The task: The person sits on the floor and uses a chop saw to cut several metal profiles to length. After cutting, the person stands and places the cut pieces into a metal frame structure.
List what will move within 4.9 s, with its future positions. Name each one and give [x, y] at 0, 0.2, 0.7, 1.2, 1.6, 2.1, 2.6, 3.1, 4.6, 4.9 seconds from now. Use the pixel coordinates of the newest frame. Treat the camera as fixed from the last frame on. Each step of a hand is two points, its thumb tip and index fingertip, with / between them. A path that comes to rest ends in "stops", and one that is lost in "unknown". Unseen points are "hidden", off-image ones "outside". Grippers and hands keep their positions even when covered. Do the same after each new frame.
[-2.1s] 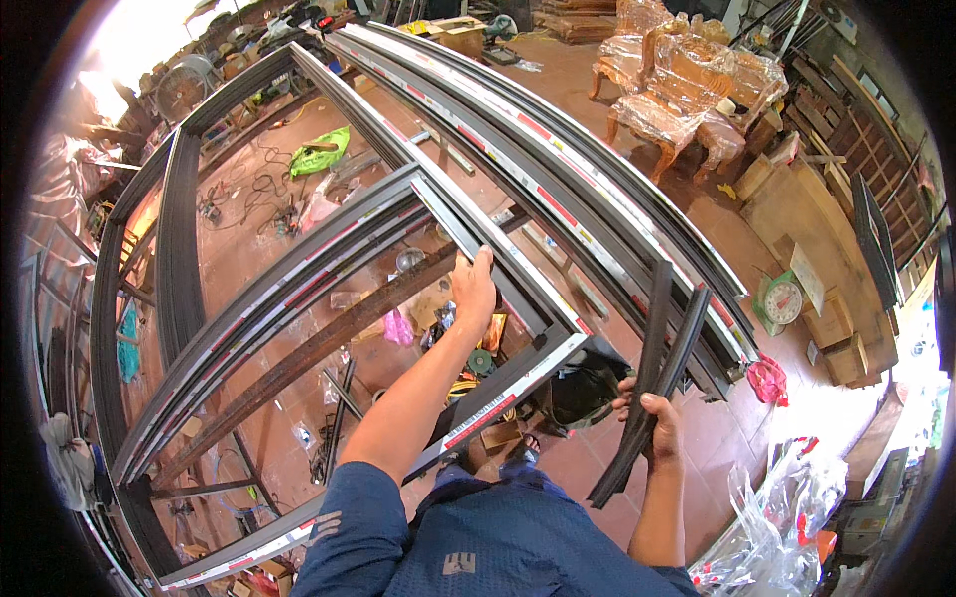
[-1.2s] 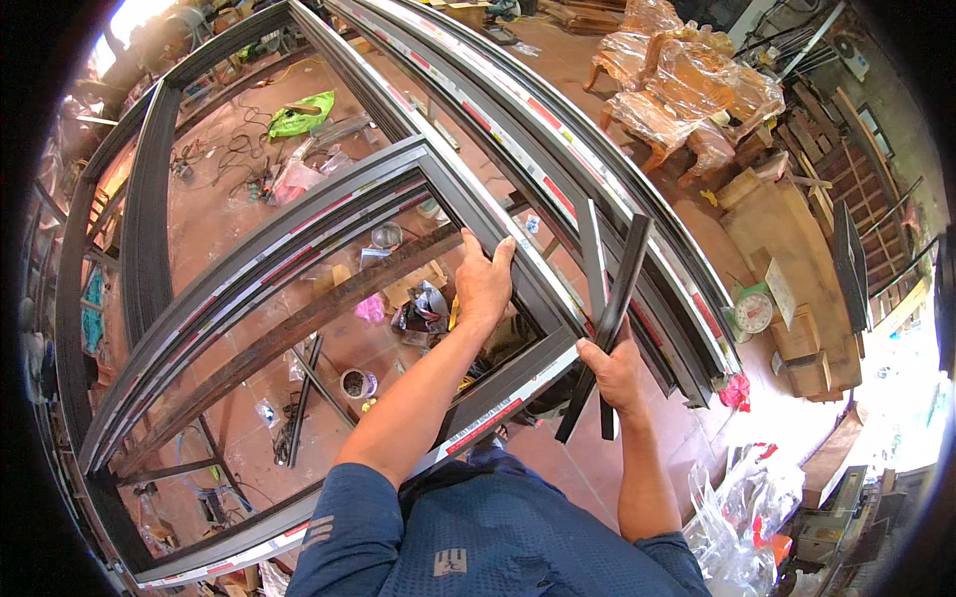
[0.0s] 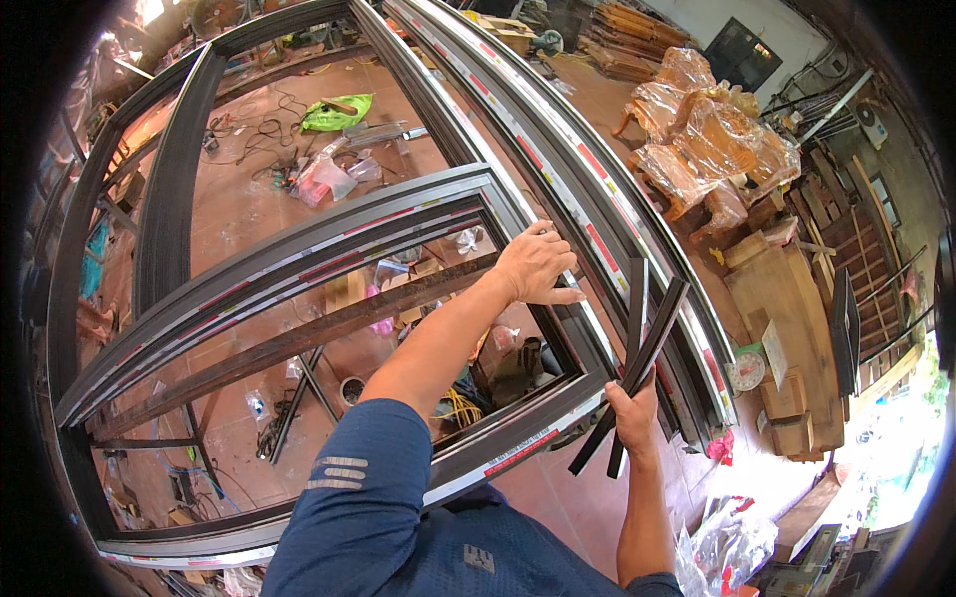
short dark metal strip with label film: [630, 363] [632, 364] [630, 363] [631, 373] [710, 427] [601, 395] [277, 586] outside hidden hidden
short dark metal strip with label film: [635, 376] [637, 377] [633, 377] [636, 388] [698, 462] [605, 434] [278, 571] outside hidden hidden
left hand: [581, 296]/[563, 270] [586, 298]/[564, 269] [582, 305]/[563, 266] [588, 291]/[558, 270] [587, 228]/[574, 247] [527, 513]/[509, 487] outside outside unknown
right hand: [610, 386]/[629, 359] [612, 385]/[632, 357] [609, 386]/[630, 356] [614, 394]/[632, 366] [693, 463]/[699, 429] [590, 439]/[572, 413] outside/[264, 563] outside unknown

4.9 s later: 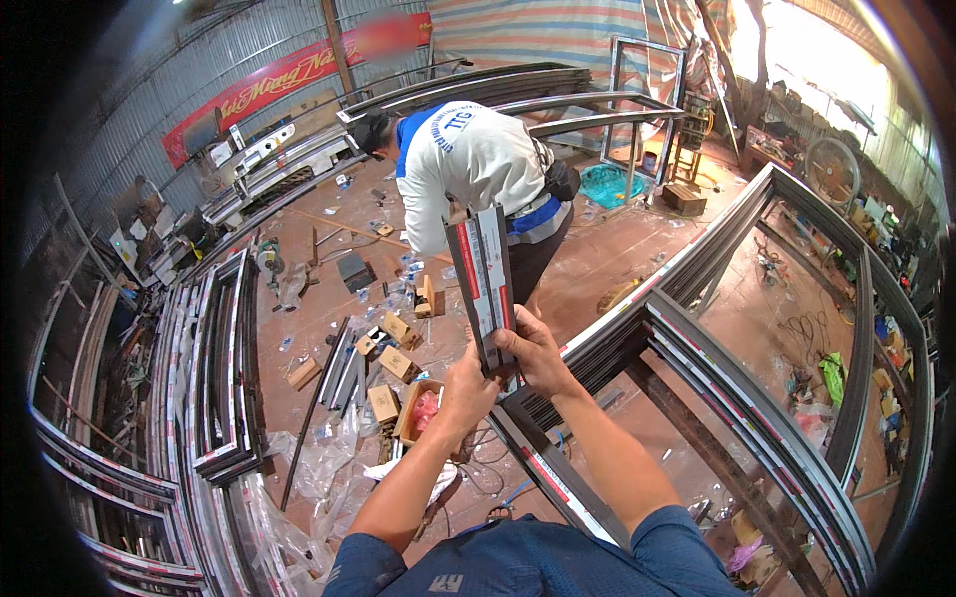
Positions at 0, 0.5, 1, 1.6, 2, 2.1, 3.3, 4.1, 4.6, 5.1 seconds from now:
short dark metal strip with label film: [472, 294] [444, 305] [435, 301] [418, 300] [419, 315] [420, 316] [519, 313] [519, 313] [526, 315] [535, 317]
short dark metal strip with label film: [497, 287] [465, 295] [456, 291] [440, 287] [574, 290] [611, 318] [580, 363] stops
left hand: [498, 373]/[493, 343] [490, 373]/[483, 349] [486, 375]/[477, 352] [482, 375]/[475, 356] [473, 371]/[471, 360] [465, 368]/[460, 360] [514, 373]/[497, 377] [514, 374]/[501, 375] stops
right hand: [496, 332]/[488, 320] [487, 340]/[478, 330] [484, 339]/[475, 332] [478, 340]/[470, 336] [571, 300]/[551, 300] [602, 306]/[586, 313] [579, 336]/[590, 355] [588, 329]/[596, 354] stops

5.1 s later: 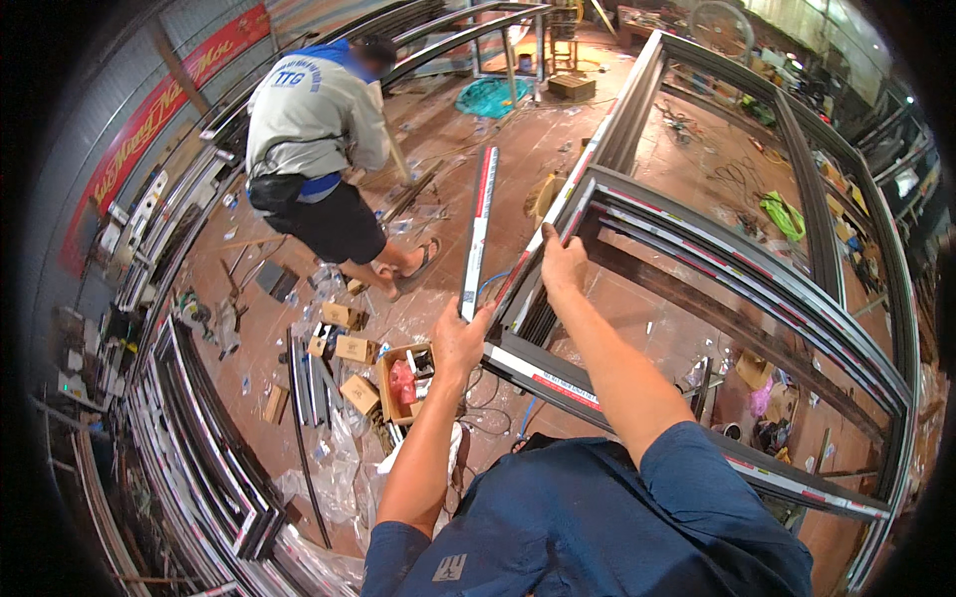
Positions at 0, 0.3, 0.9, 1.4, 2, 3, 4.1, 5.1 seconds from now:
short dark metal strip with label film: [480, 234] [479, 236] [468, 240] [476, 244] [550, 233] [534, 249] [530, 259] [548, 274]
short dark metal strip with label film: [547, 260] [553, 263] [550, 268] [544, 262] [615, 292] [637, 289] [438, 303] [432, 306]
left hand: [490, 304]/[475, 308] [490, 305]/[477, 309] [484, 308]/[472, 314] [479, 309]/[456, 307] [526, 285]/[514, 260] [543, 265]/[531, 233] [431, 301]/[434, 317] [435, 306]/[441, 310]
right hand: [545, 224]/[557, 246] [556, 228]/[555, 242] [551, 233]/[551, 241] [542, 234]/[548, 241] [613, 265]/[604, 267] [638, 257]/[627, 258] [531, 238]/[533, 245] [553, 246]/[553, 254]

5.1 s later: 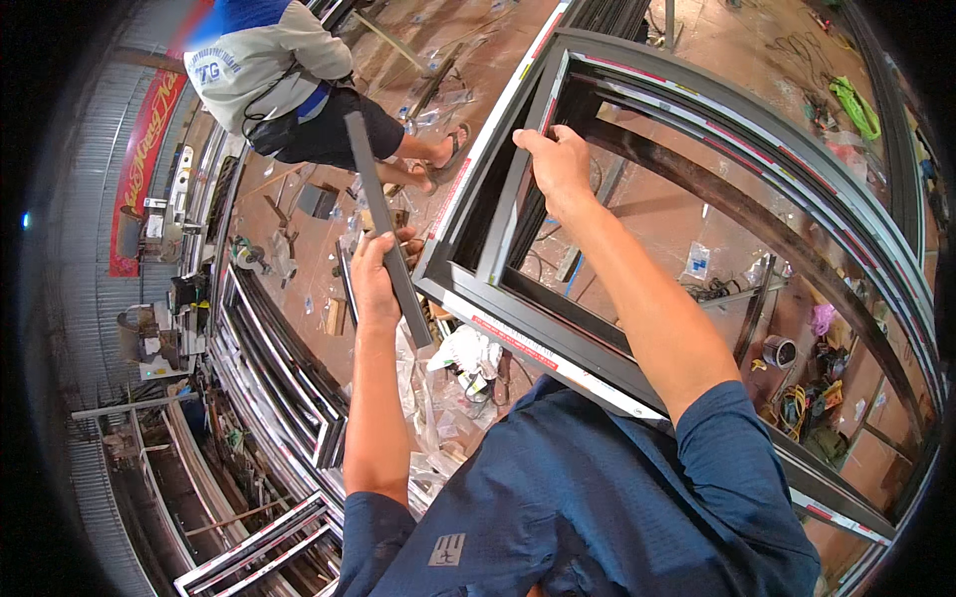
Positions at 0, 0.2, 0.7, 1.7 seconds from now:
short dark metal strip with label film: [523, 167] [532, 168] [529, 162] [500, 143]
short dark metal strip with label film: [384, 231] [387, 221] [394, 215] [438, 206]
left hand: [385, 231]/[396, 231] [390, 211]/[402, 201] [405, 208]/[413, 202] [439, 192]/[451, 201]
right hand: [518, 134]/[527, 141] [526, 133]/[535, 141] [528, 119]/[533, 130] [461, 261]/[463, 210]

